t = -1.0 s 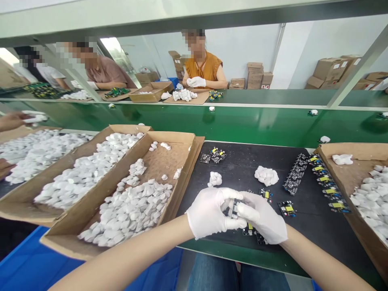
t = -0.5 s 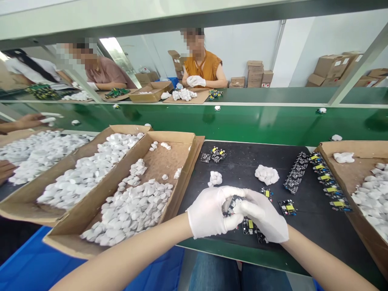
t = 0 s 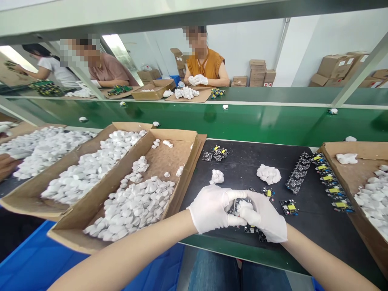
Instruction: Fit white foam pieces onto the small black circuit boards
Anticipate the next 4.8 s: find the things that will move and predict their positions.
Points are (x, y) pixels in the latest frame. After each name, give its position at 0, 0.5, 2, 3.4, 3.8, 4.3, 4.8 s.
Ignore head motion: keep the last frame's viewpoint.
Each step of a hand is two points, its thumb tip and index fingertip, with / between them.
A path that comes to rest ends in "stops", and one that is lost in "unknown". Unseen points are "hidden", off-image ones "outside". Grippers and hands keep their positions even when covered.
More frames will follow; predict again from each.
small black circuit board: (235, 207) (239, 204) (241, 198) (237, 208) (234, 214) (238, 210) (241, 209)
left hand: (244, 220)/(248, 199) (246, 222)/(247, 194) (243, 199)/(250, 205) (250, 221)/(243, 207) (253, 226)/(245, 210) (251, 221)/(248, 205) (248, 218)/(251, 203)
right hand: (234, 210)/(231, 207) (246, 204)/(231, 201) (236, 205)/(237, 208) (242, 204)/(240, 216) (239, 204)/(237, 215) (233, 206)/(229, 212) (235, 211)/(234, 210)

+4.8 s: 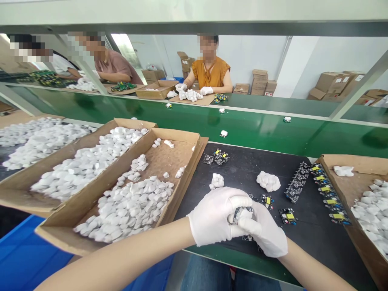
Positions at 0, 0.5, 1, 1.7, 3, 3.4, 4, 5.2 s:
small black circuit board: (242, 215) (238, 212) (243, 216) (242, 215) (315, 152) stops
small white foam piece: (244, 215) (244, 216) (243, 218) (245, 214) (319, 151) stops
left hand: (248, 225)/(252, 210) (243, 225)/(251, 204) (250, 230)/(253, 204) (250, 229)/(255, 205) (224, 183)/(224, 183) (224, 183)/(223, 183) (220, 190)/(226, 190) (220, 184)/(225, 184)
right hand: (237, 217)/(234, 216) (240, 204)/(239, 222) (243, 211)/(236, 229) (241, 216)/(230, 208) (271, 159)/(272, 156) (270, 194)/(272, 184) (271, 184)/(266, 181) (263, 179)/(263, 175)

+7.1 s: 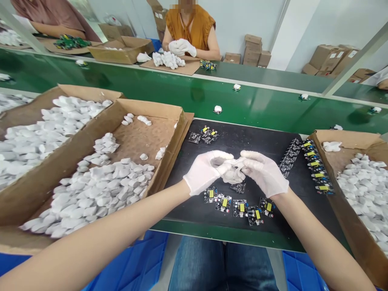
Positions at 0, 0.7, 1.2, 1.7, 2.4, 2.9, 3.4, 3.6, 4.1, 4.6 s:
large white foam lump: (233, 172) (234, 174) (232, 177) (231, 180) (228, 179) (234, 170) stops
black circuit board with yellow block: (262, 181) (262, 181) (262, 181) (262, 181) (262, 181) (262, 181) (262, 181) (262, 181) (253, 165) (269, 154)
left hand: (236, 166)/(231, 158) (238, 170)/(234, 163) (236, 169)/(236, 167) (236, 166)/(232, 167) (226, 160)/(224, 156) (216, 157)/(224, 153) (214, 167)/(227, 160) (214, 167)/(227, 165) (223, 172)/(235, 163) (225, 174)/(231, 163)
right hand: (243, 160)/(243, 154) (234, 168)/(235, 159) (240, 166)/(237, 157) (237, 168)/(236, 161) (226, 185)/(229, 179) (247, 163)/(244, 160) (242, 187)/(245, 183) (242, 192)/(242, 186) (255, 169)/(251, 163) (239, 179)/(242, 160)

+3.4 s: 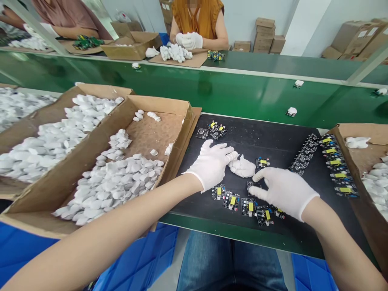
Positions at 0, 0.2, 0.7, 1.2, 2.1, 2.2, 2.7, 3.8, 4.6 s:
large white foam lump: (242, 167) (242, 167) (242, 167) (244, 168) (243, 174) (241, 174) (239, 178) (241, 174) (240, 170)
black circuit board with yellow block: (263, 162) (263, 162) (264, 163) (282, 151) stops
left hand: (222, 164)/(236, 156) (222, 164)/(236, 162) (232, 169)/(244, 160) (234, 171)/(240, 160) (247, 181)/(245, 169) (244, 179)/(246, 166) (248, 188)/(247, 176) (242, 165)/(238, 158) (242, 162)/(239, 153)
right hand: (251, 186)/(255, 181) (251, 191)/(252, 184) (266, 167)/(261, 160) (249, 177)/(251, 157) (257, 159)/(254, 176) (254, 163)/(252, 178) (236, 179)/(250, 181) (245, 167)/(245, 165) (246, 165)/(247, 164)

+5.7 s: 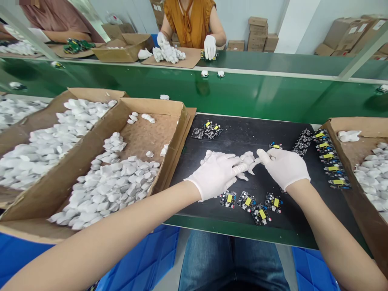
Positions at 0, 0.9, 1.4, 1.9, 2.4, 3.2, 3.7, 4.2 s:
small white foam clump: (208, 156) (214, 159) (213, 159) (211, 158) (217, 164) (210, 164) stops
oblong white foam piece: hidden (271, 161) (261, 173) (253, 179) hidden hidden (257, 229) outside
left hand: (232, 177)/(253, 164) (215, 159)/(223, 155) (216, 160)/(216, 167) (218, 157)/(216, 158) (228, 162)/(219, 160) (210, 144)/(210, 139) (236, 208)/(247, 203) (253, 288)/(267, 276)
right hand: (259, 151)/(266, 167) (276, 133)/(277, 155) (256, 154)/(270, 177) (243, 165)/(245, 178) (224, 188)/(216, 170) (223, 183)/(217, 171) (245, 204)/(227, 200) outside/(241, 231)

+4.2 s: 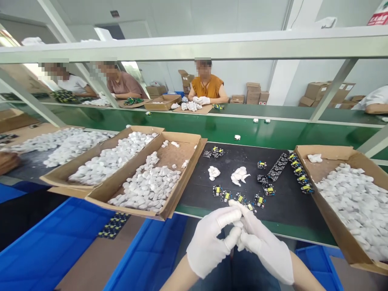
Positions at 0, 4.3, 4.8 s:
oblong white foam piece: (241, 236) (297, 207) (297, 207)

